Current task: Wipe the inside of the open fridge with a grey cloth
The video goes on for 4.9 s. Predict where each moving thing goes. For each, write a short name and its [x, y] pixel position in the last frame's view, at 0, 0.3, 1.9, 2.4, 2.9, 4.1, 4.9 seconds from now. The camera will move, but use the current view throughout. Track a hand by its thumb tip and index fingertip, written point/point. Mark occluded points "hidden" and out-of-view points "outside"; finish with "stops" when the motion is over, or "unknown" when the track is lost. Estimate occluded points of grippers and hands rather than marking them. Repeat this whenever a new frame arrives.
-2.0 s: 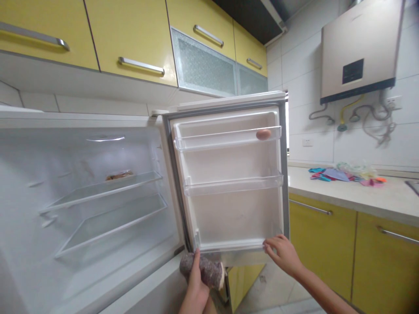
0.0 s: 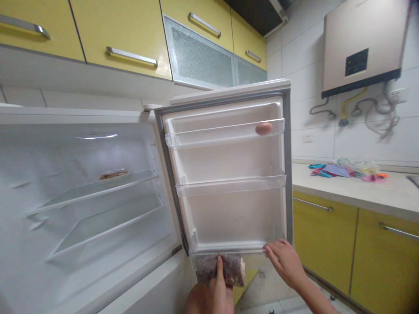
grey cloth: [221, 270] [196, 270] [277, 277] [252, 269] [190, 267] [266, 260] [225, 253]
left hand: [220, 262]/[221, 261] [198, 259]/[195, 258] [282, 261]/[281, 254] [258, 258]/[260, 257] [193, 260]/[189, 256] [271, 281]/[266, 251] [217, 254]/[223, 249]
right hand: [266, 249]/[265, 256] [265, 250]/[265, 257] [265, 254]/[258, 254] [263, 256]/[258, 254] [266, 258]/[259, 254] [287, 251]/[279, 241] [285, 260]/[277, 254]

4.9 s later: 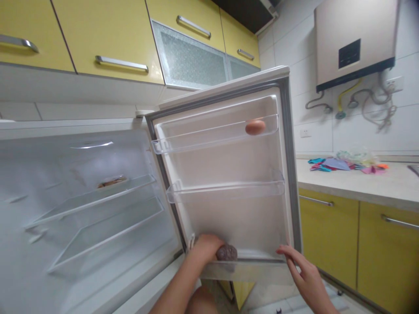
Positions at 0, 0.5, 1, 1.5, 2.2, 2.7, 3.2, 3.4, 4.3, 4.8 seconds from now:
grey cloth: [225, 256] [267, 261] [219, 261] [243, 259] [258, 237] [267, 230] [253, 207] [229, 209] [270, 234] [261, 221]
left hand: [217, 257]/[223, 251] [273, 274]/[271, 253] [214, 267]/[221, 257] [235, 261]/[238, 253] [251, 232]/[255, 228] [261, 245]/[267, 239] [251, 215]/[254, 203] [225, 215]/[226, 201] [264, 242]/[269, 238] [256, 231]/[261, 220]
right hand: [285, 259]/[277, 253] [286, 262]/[278, 254] [287, 261]/[279, 254] [286, 262]/[278, 259] [286, 264]/[276, 255] [284, 265]/[276, 260] [283, 258]/[275, 255] [283, 258]/[276, 254] [282, 268]/[276, 263] [260, 236]/[256, 222]

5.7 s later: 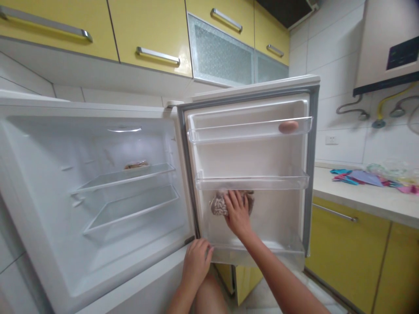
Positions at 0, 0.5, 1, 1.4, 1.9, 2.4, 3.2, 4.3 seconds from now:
grey cloth: [229, 202] [245, 210] [271, 199] [219, 205] [260, 229] [257, 202] [252, 205] [230, 245]
left hand: [211, 248]/[211, 251] [209, 249]/[210, 251] [210, 248]/[213, 249] [211, 247]/[214, 248] [210, 247]/[213, 247] [204, 251]/[213, 244] [203, 253]/[212, 242] [205, 255]/[213, 249]
right hand: [226, 211]/[224, 196] [252, 215]/[240, 209] [269, 205]/[281, 194] [224, 209]/[214, 199] [259, 233]/[263, 240] [268, 203]/[255, 192] [264, 203]/[250, 197] [228, 241]/[232, 239]

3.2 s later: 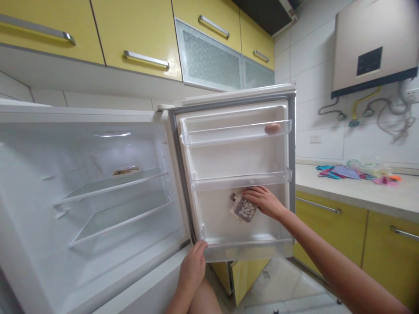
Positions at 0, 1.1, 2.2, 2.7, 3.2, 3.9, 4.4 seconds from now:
grey cloth: [245, 204] [225, 245] [196, 210] [208, 195] [259, 197] [231, 192] [298, 182]
right hand: [256, 202]/[242, 197] [223, 241]/[227, 239] [203, 210]/[196, 204] [205, 189]/[209, 188] [249, 189]/[257, 188] [227, 184]/[232, 182] [271, 193]/[281, 178]

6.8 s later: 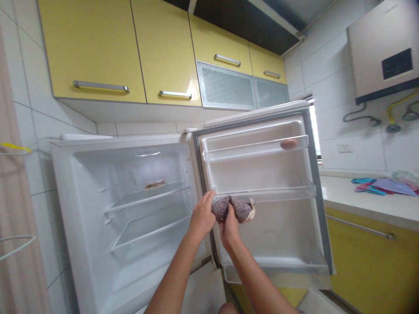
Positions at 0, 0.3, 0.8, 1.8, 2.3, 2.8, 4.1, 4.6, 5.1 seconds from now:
grey cloth: [232, 208] [275, 207] [316, 186] [226, 188] [236, 190] [248, 194] [266, 191] [269, 184] [283, 202]
left hand: [208, 212]/[216, 192] [208, 212]/[215, 193] [208, 213]/[215, 193] [212, 213]/[215, 192] [239, 201]/[238, 184] [253, 186]/[248, 196] [265, 209]/[270, 185] [267, 174]/[262, 172] [286, 217]/[285, 188]
right hand: [228, 204]/[224, 201] [265, 199]/[269, 201] [291, 190]/[310, 178] [216, 184]/[221, 186] [316, 188]/[308, 187] [311, 199]/[309, 192] [310, 205]/[314, 190] stops

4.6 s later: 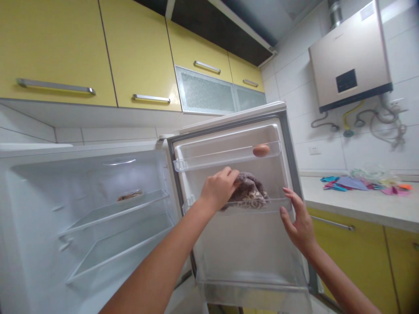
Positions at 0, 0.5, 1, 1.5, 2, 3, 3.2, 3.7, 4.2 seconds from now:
grey cloth: [244, 192] [257, 209] [217, 207] [218, 198] [267, 196] [217, 194] [246, 184] [257, 181] [248, 182]
left hand: [240, 183]/[238, 179] [259, 225]/[259, 195] [216, 215]/[215, 203] [226, 196]/[225, 194] [279, 189]/[272, 193] [213, 194]/[220, 185] [232, 191]/[248, 188] [254, 189]/[264, 187] [242, 187]/[251, 186]

